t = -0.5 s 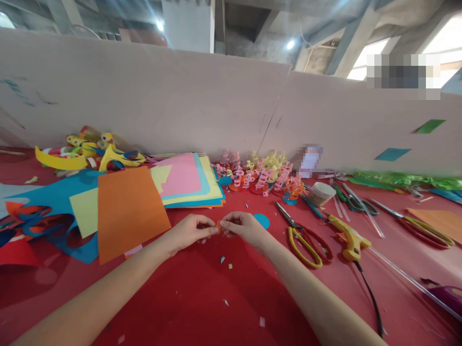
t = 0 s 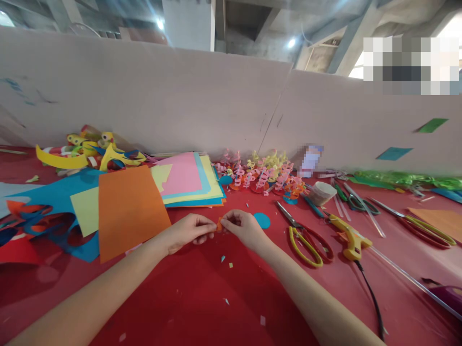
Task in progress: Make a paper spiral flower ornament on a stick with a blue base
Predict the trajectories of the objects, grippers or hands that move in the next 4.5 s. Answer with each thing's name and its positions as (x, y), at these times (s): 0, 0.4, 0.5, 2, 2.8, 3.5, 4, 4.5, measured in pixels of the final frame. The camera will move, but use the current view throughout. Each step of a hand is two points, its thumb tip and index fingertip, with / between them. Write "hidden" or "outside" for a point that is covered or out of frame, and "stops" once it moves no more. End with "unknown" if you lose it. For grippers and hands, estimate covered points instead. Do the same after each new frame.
left hand: (219, 227)/(216, 237) (222, 231)/(217, 239) (222, 232)/(218, 238) (221, 223)/(218, 233) (220, 221)/(218, 228) (220, 224)/(218, 226) (219, 225)/(217, 230) (220, 226)/(218, 231)
right hand: (220, 222)/(222, 225) (220, 220)/(223, 225) (220, 220)/(223, 225) (220, 217)/(223, 221) (220, 222)/(223, 228) (220, 225)/(223, 230) (226, 221)/(226, 229) (301, 237)/(302, 239)

